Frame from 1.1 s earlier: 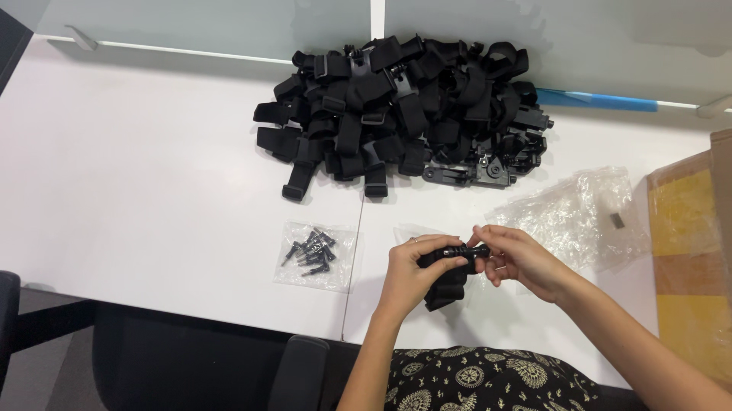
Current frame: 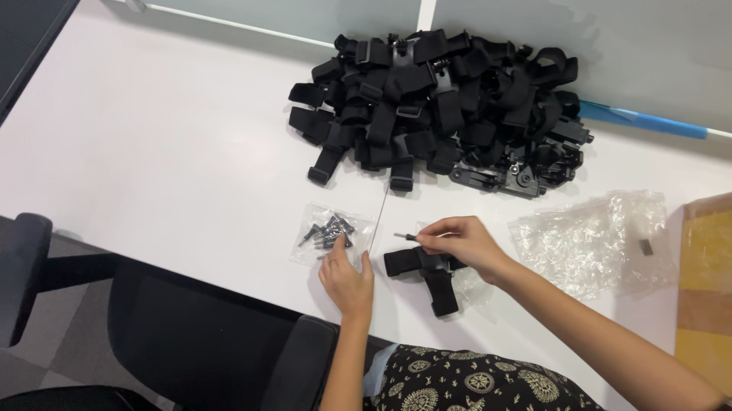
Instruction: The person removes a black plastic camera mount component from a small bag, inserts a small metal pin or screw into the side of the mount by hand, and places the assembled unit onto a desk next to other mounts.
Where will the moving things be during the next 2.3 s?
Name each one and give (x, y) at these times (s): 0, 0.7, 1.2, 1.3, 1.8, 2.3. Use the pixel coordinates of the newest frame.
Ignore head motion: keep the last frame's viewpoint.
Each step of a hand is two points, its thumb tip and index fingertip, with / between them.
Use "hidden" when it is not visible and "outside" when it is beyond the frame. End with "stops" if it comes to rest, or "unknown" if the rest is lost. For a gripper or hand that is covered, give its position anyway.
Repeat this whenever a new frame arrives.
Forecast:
black thumbscrew: (408, 237) (365, 247) hidden hidden hidden hidden
left hand: (364, 255)/(343, 237) (353, 250)/(349, 244) (350, 249)/(344, 242) (354, 251)/(348, 241) (425, 282)/(419, 248) (424, 280)/(421, 249)
right hand: (421, 241)/(422, 239) (375, 248)/(378, 245) (363, 250)/(352, 237) (391, 248)/(383, 240) (465, 260)/(474, 237) (460, 261)/(457, 247)

